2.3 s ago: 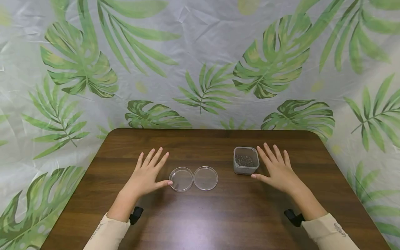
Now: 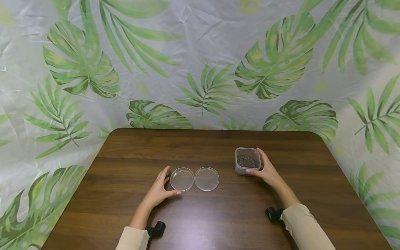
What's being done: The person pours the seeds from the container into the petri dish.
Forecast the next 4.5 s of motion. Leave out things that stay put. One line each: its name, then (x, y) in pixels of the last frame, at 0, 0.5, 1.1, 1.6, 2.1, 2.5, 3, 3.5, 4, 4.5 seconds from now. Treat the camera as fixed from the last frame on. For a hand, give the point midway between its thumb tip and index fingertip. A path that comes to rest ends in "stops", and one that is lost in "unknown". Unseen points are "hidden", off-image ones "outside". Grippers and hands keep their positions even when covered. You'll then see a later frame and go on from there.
square clear plastic seed container: (248, 161) (248, 161) (250, 159) (242, 156) (230, 155) (220, 157) (210, 159) (204, 160) (200, 162) (197, 164)
right hand: (254, 158) (254, 157) (255, 155) (248, 153) (235, 152) (225, 155) (214, 157) (207, 159) (203, 161) (199, 163)

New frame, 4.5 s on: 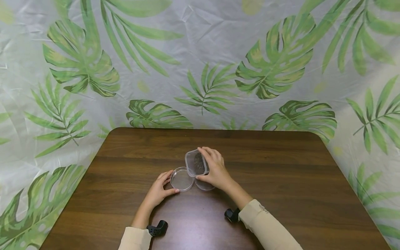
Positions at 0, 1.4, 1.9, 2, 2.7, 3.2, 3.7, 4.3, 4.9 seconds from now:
right hand: (200, 163) (193, 166) (192, 167) (192, 167) (192, 168) (192, 168) (192, 168) (196, 165) (201, 161)

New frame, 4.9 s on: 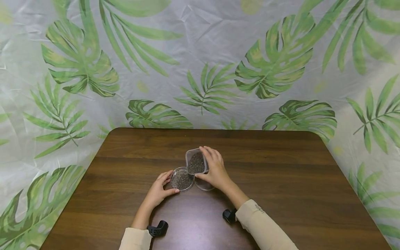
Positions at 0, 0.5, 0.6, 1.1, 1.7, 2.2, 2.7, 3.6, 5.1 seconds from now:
square clear plastic seed container: (198, 162) (200, 160) (201, 159) (206, 157) (215, 157) (224, 156) (235, 157) (247, 160) (250, 160)
right hand: (201, 161) (205, 159) (205, 158) (211, 156) (221, 155) (230, 155) (240, 155) (253, 157) (262, 153)

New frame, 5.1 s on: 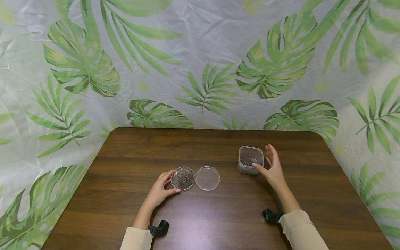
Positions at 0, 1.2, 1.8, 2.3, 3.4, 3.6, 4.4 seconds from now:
right hand: (263, 153) (244, 157) (227, 165) (219, 170) (212, 177) stops

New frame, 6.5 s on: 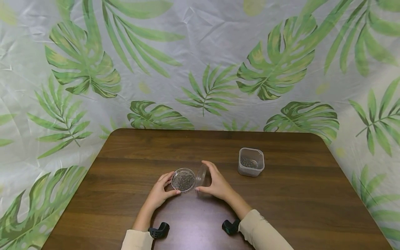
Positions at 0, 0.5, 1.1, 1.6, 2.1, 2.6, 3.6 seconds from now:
clear round petri dish lid: (201, 177) (197, 177) (193, 176) (189, 177) (186, 177) (184, 178) hidden
right hand: (201, 173) (196, 173) (192, 173) (190, 175) (188, 176) (187, 177) unknown

